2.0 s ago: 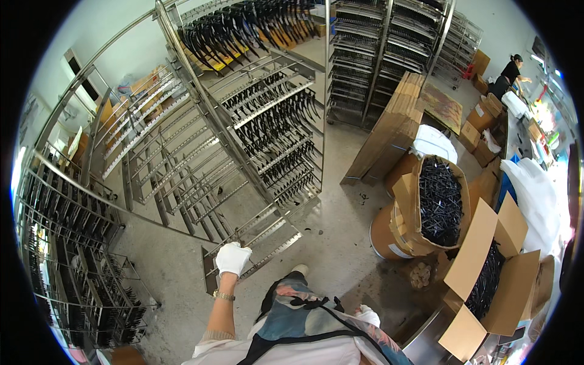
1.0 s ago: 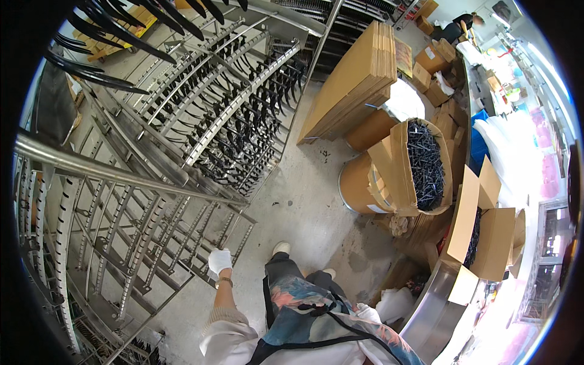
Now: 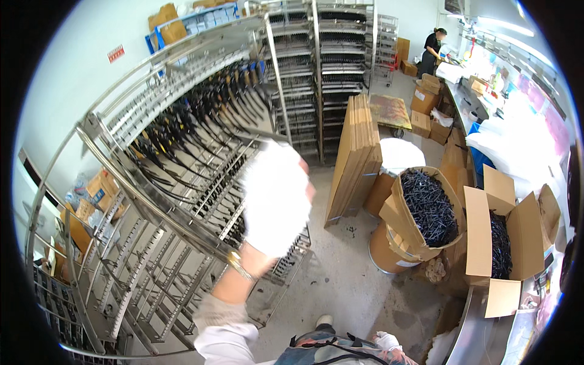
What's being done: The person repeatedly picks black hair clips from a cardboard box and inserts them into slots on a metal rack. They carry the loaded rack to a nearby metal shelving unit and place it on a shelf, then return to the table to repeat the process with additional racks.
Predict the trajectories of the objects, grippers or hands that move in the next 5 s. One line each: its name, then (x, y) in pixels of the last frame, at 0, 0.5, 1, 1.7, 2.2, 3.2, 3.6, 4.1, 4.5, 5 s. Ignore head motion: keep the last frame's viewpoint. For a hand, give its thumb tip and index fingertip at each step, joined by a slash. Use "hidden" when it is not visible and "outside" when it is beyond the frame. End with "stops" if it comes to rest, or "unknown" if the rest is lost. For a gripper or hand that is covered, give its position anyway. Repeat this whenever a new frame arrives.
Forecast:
slotted metal clip rack: (182, 109) (180, 90) (246, 131) hidden hidden hidden hidden hidden hidden hidden
bunch of black clips: hidden hidden hidden hidden hidden hidden hidden outside (488, 355) (492, 353)
left hand: (309, 183)/(305, 166) (168, 71)/(159, 69) (256, 101)/(264, 114) unknown
right hand: (372, 337)/(375, 336) (380, 348)/(381, 346) (417, 334)/(415, 330) unknown

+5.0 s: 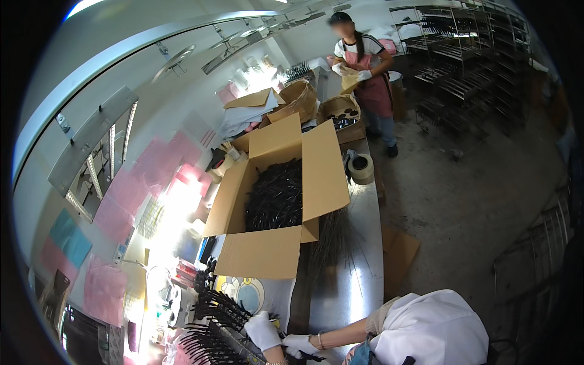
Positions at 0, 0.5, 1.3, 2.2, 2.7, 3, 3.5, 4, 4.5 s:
bunch of black clips: (265, 321) (235, 346) outside hidden hidden hidden hidden hidden hidden
bunch of black clips: hidden hidden hidden (219, 306) (229, 292) (247, 297) (273, 316) (276, 322) (281, 259)
bunch of black clips: hidden hidden hidden (213, 327) (211, 317) (210, 322) (211, 317) (236, 297) (217, 316)
left hand: (260, 321)/(261, 315) (219, 340)/(228, 340) outside (218, 319)/(209, 322) (209, 306)/(215, 309) (205, 312)/(211, 312) (210, 305)/(214, 309) (232, 299)/(231, 295) (198, 319)/(197, 315)
right hand: (277, 341)/(286, 347) (283, 338)/(296, 345) (239, 221)/(225, 206) (217, 316)/(215, 287) (220, 291)/(223, 289) (246, 276)/(242, 282) (243, 309)/(253, 318) (247, 311)/(252, 318) (270, 271)/(277, 277)

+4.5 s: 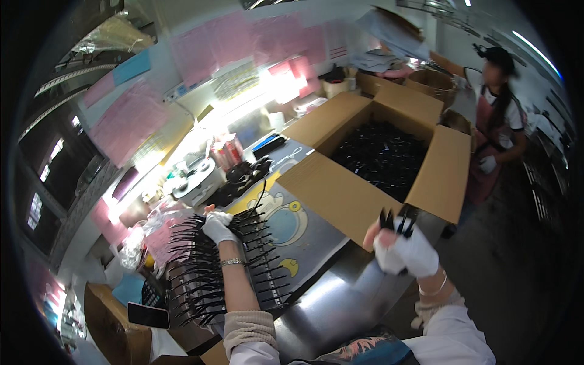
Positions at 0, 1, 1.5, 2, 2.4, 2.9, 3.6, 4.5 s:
slotted metal clip rack: (228, 269) (228, 269) (228, 269) (226, 280) (237, 262) (247, 266) stops
bunch of black clips: hidden hidden hidden hidden hidden (247, 273) (272, 270) hidden
bunch of black clips: hidden hidden hidden hidden hidden (229, 291) (229, 295) (214, 295)
left hand: (211, 209)/(213, 204) outside outside/(202, 364) outside (246, 322)/(216, 319) (244, 287)/(214, 287) (227, 280)/(234, 282) (208, 284)/(218, 284)
right hand: (377, 234)/(368, 242) (314, 176)/(316, 175) (297, 205)/(301, 204) (247, 329)/(240, 320) (279, 297)/(277, 294) (244, 285)/(247, 250) (280, 237)/(281, 249) (317, 188)/(316, 168)

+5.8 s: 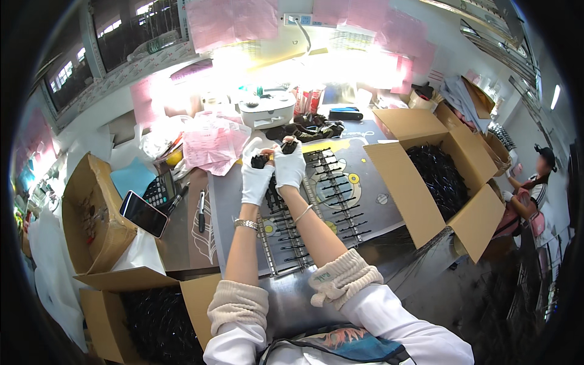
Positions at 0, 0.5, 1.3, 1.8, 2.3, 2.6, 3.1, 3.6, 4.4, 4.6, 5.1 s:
slotted metal clip rack: (303, 210) (303, 210) (303, 210) (303, 210) (303, 210) (303, 210) (309, 212) (311, 222) (307, 227) (314, 324) (336, 352)
bunch of black clips: (289, 149) (298, 157) (314, 180) (416, 226) hidden hidden hidden hidden hidden hidden hidden
bunch of black clips: (260, 162) (251, 163) (258, 160) (291, 153) (301, 161) (248, 182) (301, 185) (205, 210) hidden hidden hidden
left hand: (271, 157)/(264, 147) (260, 154)/(260, 158) (269, 150)/(267, 154) (290, 157)/(291, 148) (291, 161)/(294, 157) (246, 162)/(244, 158) (301, 182)/(305, 176) (214, 209)/(212, 205) (314, 346)/(305, 327) (355, 330)/(327, 313) (355, 331)/(353, 329)
right hand: (275, 145)/(290, 140) (299, 148)/(296, 155) (327, 156)/(315, 165) (413, 177)/(406, 195) (420, 159)/(429, 136) (365, 270)/(369, 266) (330, 266)/(336, 247) (333, 271)/(338, 250) (321, 234)/(332, 213) (336, 314)/(350, 288) (334, 360)/(336, 339)

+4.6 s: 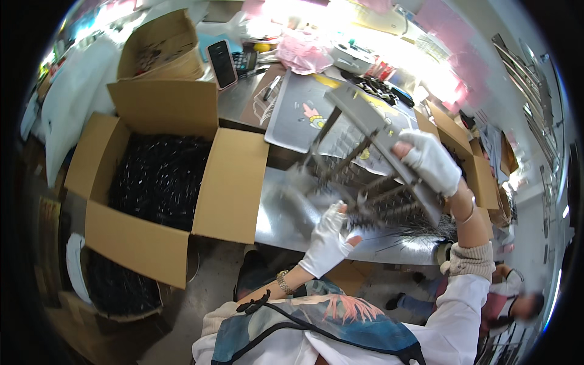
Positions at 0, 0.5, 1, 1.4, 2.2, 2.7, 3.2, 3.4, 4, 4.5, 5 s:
slotted metal clip rack: (360, 169) (331, 229) (208, 251) (92, 303) (77, 264) (138, 192) (326, 137) (392, 142) (503, 15) (494, 8) hidden
thin metal rods: hidden hidden (203, 289) (120, 246) (318, 278) (378, 246) hidden hidden hidden hidden hidden
left hand: (358, 238)/(344, 207) (347, 253)/(343, 255) (235, 339)/(229, 359) (92, 313)/(92, 326) (74, 277)/(71, 282) (125, 250)/(111, 273) (336, 137)/(325, 127) (385, 113)/(383, 103) (317, 89)/(318, 97) (211, 164)/(224, 169) (263, 306)/(255, 308)
right hand: (391, 150)/(394, 156) (349, 236)/(350, 224) (394, 232)/(358, 238) (188, 214)/(184, 216) (376, 229)/(373, 236) (386, 237)/(384, 234) (439, 213)/(464, 167) (482, 146)/(507, 111) unknown

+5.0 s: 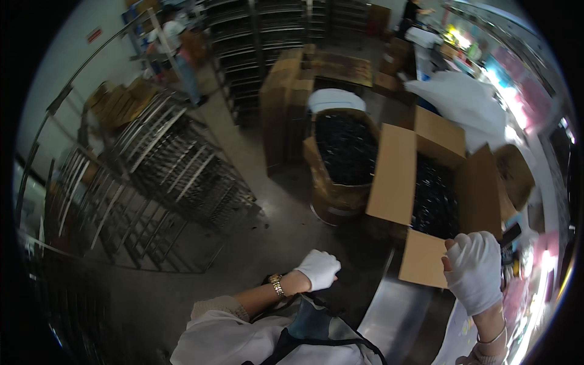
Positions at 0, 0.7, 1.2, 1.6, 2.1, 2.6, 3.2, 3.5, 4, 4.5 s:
slotted metal clip rack: (151, 137) (154, 120) (153, 137) (196, 200) (469, 266) (493, 344) (479, 340) stops
bunch of black clips: hidden hidden hidden hidden hidden hidden hidden outside outside (413, 349)
bunch of black clips: hidden hidden hidden hidden hidden hidden hidden (472, 354) (474, 344) outside
left hand: (334, 278)/(330, 271) (147, 126)/(147, 128) (141, 139)/(144, 138) (172, 224)/(175, 219) (383, 258)/(393, 270) (420, 330)/(428, 331) (443, 346)/(462, 341) (464, 364)/(475, 355) (477, 351)/(468, 351) outside
right hand: (449, 258)/(454, 257) (269, 269)/(276, 267) (297, 267)/(304, 265) (305, 269)/(310, 270) (413, 339)/(452, 308) (472, 348)/(486, 346) (432, 354)/outside outside outside (432, 361)/(430, 358)

